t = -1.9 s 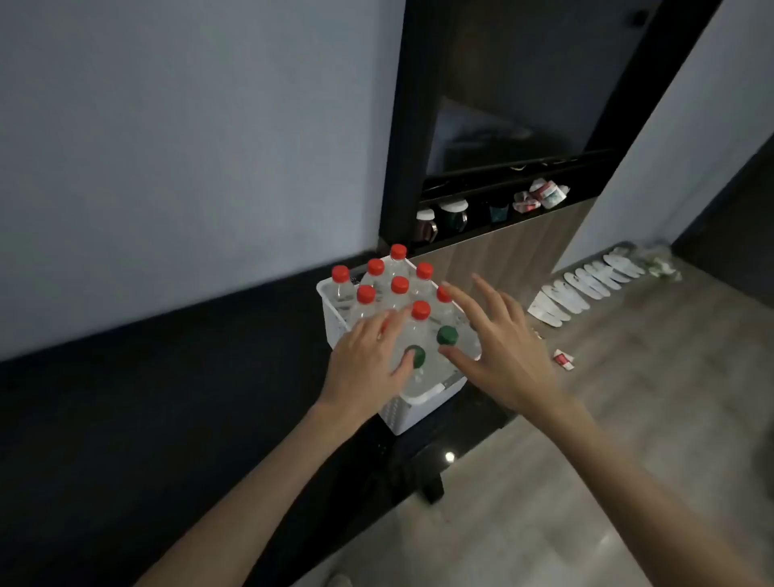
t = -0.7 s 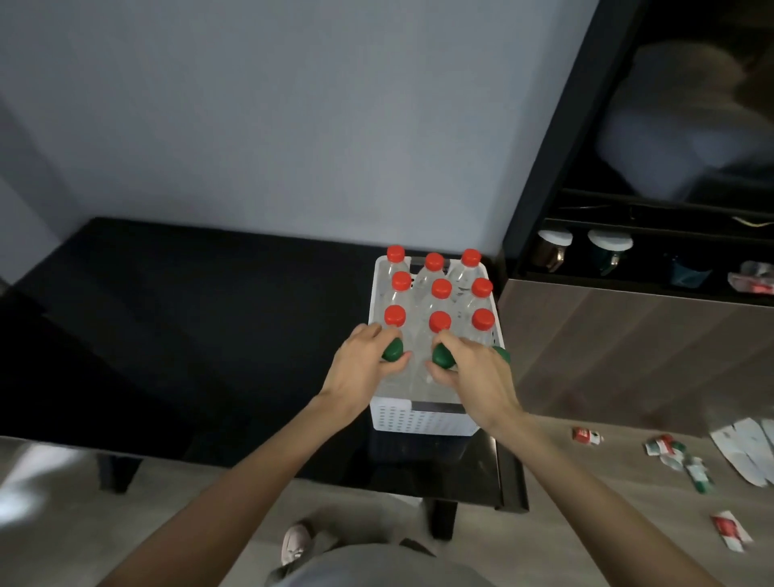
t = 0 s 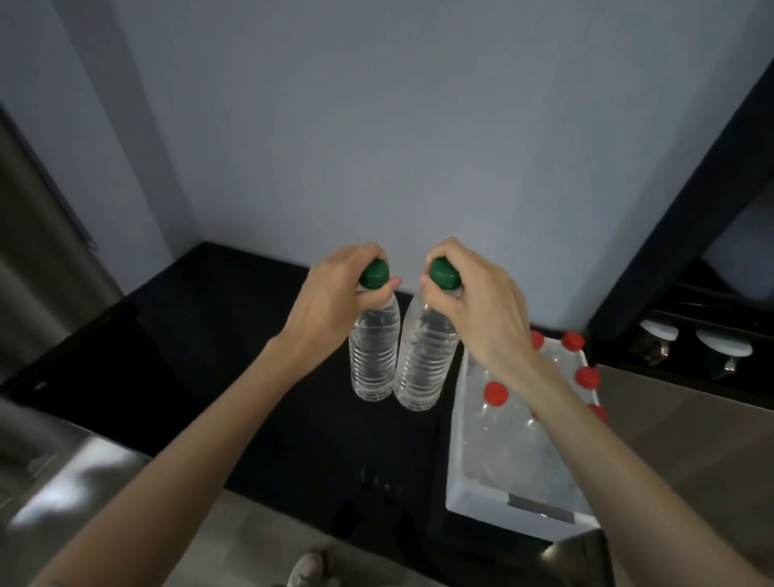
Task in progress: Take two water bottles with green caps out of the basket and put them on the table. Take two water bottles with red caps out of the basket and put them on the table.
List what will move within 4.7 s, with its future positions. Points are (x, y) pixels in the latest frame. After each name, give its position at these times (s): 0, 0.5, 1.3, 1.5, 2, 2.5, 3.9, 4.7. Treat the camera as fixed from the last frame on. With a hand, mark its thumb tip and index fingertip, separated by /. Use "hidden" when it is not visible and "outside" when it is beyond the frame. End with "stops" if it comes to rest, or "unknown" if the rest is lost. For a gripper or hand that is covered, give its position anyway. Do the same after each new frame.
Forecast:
green-capped water bottle: (375, 339) (278, 352) (287, 337) stops
green-capped water bottle: (428, 341) (318, 349) stops
red-capped water bottle: (490, 430) (490, 430) (490, 430) (490, 430) (490, 430) (495, 414) (412, 304) (269, 363)
red-capped water bottle: (529, 430) (529, 430) (529, 430) (529, 430) (529, 430) (534, 422) (470, 322) (346, 343)
left hand: (397, 282)/(379, 278) (296, 315)/(295, 301) (286, 313)/(286, 280) (305, 299)/(307, 265) (499, 412)/(497, 362) (500, 437)/(505, 384) (427, 301)/(410, 239) (284, 359)/(270, 316)
right hand: (422, 281)/(432, 277) (315, 320)/(317, 309) (310, 319)/(308, 282) (351, 310)/(352, 272) (537, 413)/(550, 366) (520, 441)/(524, 405) (466, 266)/(472, 253) (342, 321)/(348, 310)

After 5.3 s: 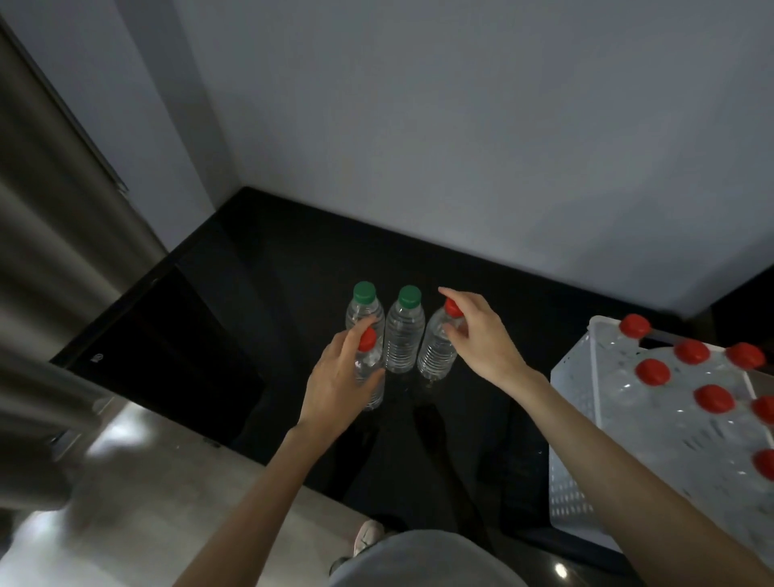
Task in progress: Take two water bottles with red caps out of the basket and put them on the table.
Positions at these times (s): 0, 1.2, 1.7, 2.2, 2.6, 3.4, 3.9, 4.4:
red-capped water bottle: (635, 401) (635, 401) (635, 398) (646, 406) (693, 383) (520, 387) (443, 377) (433, 372)
red-capped water bottle: (747, 482) (747, 482) (737, 482) (726, 478) outside (580, 359) (505, 354) (493, 349)
left hand: (384, 372)/(369, 315) (673, 407)/(666, 349) (672, 395)/(652, 351) (676, 398)/(664, 372) (735, 345)/(718, 316) (545, 338)/(549, 326) (455, 344)/(458, 336) (444, 346)/(443, 330)
right hand: (445, 325)/(441, 288) (748, 474)/(754, 432) (744, 464)/(756, 445) (750, 454)/(755, 436) outside (594, 305)/(600, 276) (505, 331)/(503, 310) (500, 334)/(493, 296)

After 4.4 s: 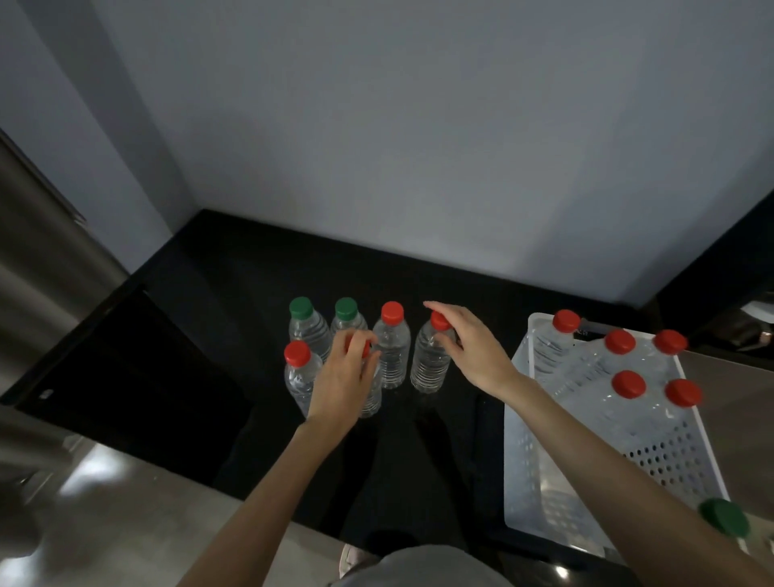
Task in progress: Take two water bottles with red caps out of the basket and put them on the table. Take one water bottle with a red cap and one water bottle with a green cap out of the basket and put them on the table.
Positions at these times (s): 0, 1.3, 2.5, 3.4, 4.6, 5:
red-capped water bottle: (605, 413) (599, 414) (631, 389) (457, 369) (347, 424) (343, 426)
green-capped water bottle: (708, 529) (684, 523) (670, 487) (530, 362) (407, 393) (406, 391)
left hand: (378, 355)/(377, 339) (631, 424)/(612, 364) (680, 409)/(639, 344) (507, 391)/(475, 325) (368, 436)/(340, 385) (360, 419)/(330, 373)
right hand: (436, 339)/(427, 302) (660, 518)/(691, 487) (651, 466)/(710, 463) (513, 349)/(557, 312) (388, 403)/(406, 359) (410, 392)/(425, 345)

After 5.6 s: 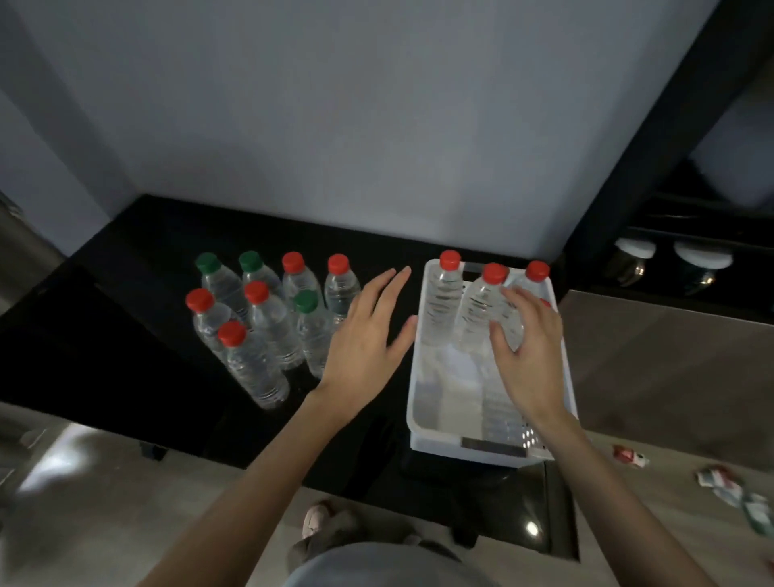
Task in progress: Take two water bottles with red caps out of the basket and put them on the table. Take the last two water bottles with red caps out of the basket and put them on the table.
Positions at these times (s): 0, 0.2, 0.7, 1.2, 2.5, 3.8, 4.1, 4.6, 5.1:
red-capped water bottle: (443, 298) (443, 298) (443, 298) (451, 292) (369, 230) (105, 336) (113, 345) (118, 353) (118, 353)
red-capped water bottle: (523, 337) (523, 337) (523, 337) (517, 337) (439, 286) (156, 337) (159, 334) stops
left hand: (415, 316)/(401, 261) (450, 301)/(426, 244) (463, 299)/(449, 244) (464, 309)/(457, 257) (394, 220)/(337, 137) (90, 319)/(57, 279) (94, 334)/(61, 298) (37, 299)/outside (207, 244)/(204, 205)
right hand: (494, 322)/(505, 289) (517, 323)/(542, 282) (494, 335)/(527, 289) (493, 338)/(530, 293) (409, 292)/(482, 181) (119, 339)/(120, 284) (122, 340)/(125, 281) (86, 304)/(97, 242) (278, 263)/(284, 221)

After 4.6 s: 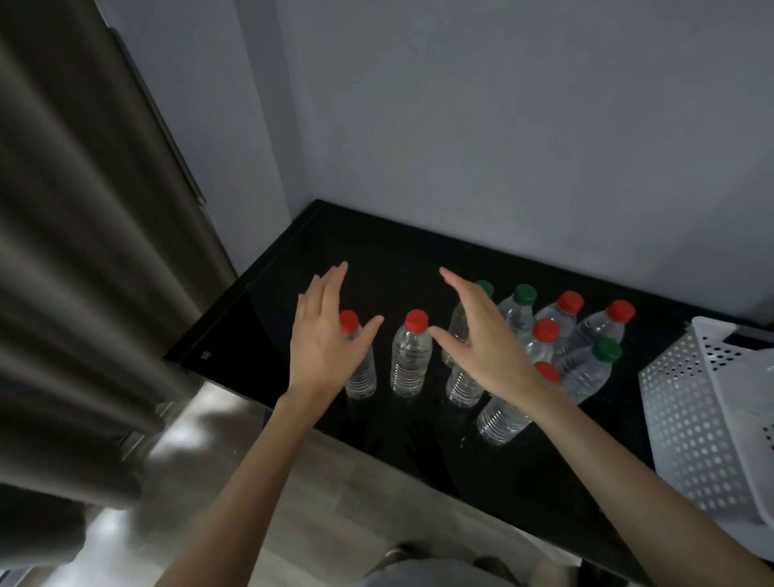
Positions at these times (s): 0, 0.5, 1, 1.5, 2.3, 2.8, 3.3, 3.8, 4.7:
red-capped water bottle: (761, 376) (761, 376) (761, 376) (760, 378) outside outside (686, 382) (603, 421) (598, 429)
red-capped water bottle: outside outside outside outside outside outside (753, 380) (644, 406) (638, 412)
left hand: (378, 316)/(338, 262) (637, 297)/(628, 254) outside outside/(752, 345) outside outside (762, 413)/(710, 338) (653, 435)/(609, 380) (637, 454)/(605, 385)
right hand: (428, 329)/(444, 268) (698, 325)/(711, 282) outside outside outside outside (755, 390)/outside (639, 414)/(669, 353) (657, 427)/(660, 357)

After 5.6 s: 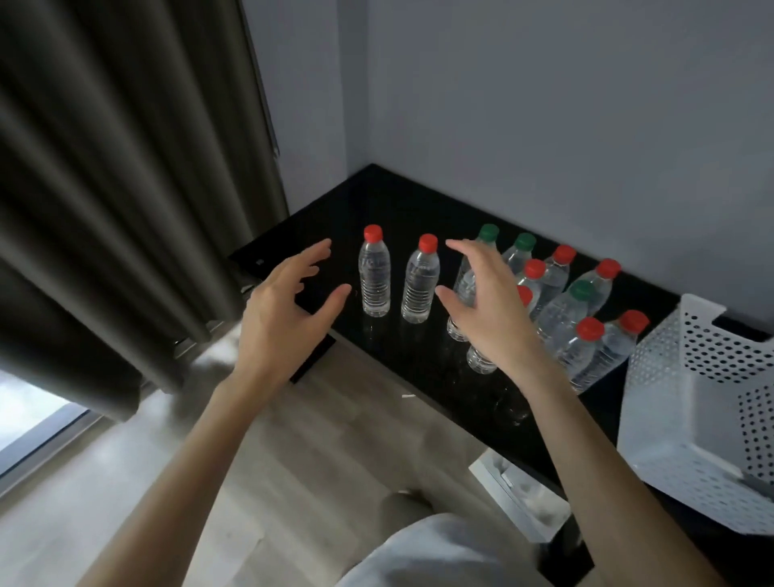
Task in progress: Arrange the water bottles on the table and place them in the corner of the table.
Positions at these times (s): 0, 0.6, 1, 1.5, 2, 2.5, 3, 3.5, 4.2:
red-capped water bottle: (375, 272) (375, 272) (376, 274) (379, 275) (361, 227) (352, 163) (375, 144) (385, 141) (383, 143)
red-capped water bottle: (420, 281) (420, 281) (421, 280) (422, 281) (396, 246) (390, 178) (406, 158) (408, 149) (402, 146)
left hand: (345, 286)/(328, 239) (368, 249)/(353, 202) (381, 269)/(386, 235) (380, 275)/(385, 248) (364, 217)/(364, 200) (356, 153)/(353, 138) (383, 131)/(377, 123) (395, 129)/(387, 121) (388, 137)/(381, 124)
right hand: (438, 289)/(447, 240) (410, 259)/(439, 222) (408, 267)/(432, 243) (400, 263)/(427, 253) (378, 226)/(402, 218) (375, 156)/(396, 147) (393, 138)/(412, 131) (396, 134)/(411, 124) (391, 134)/(410, 120)

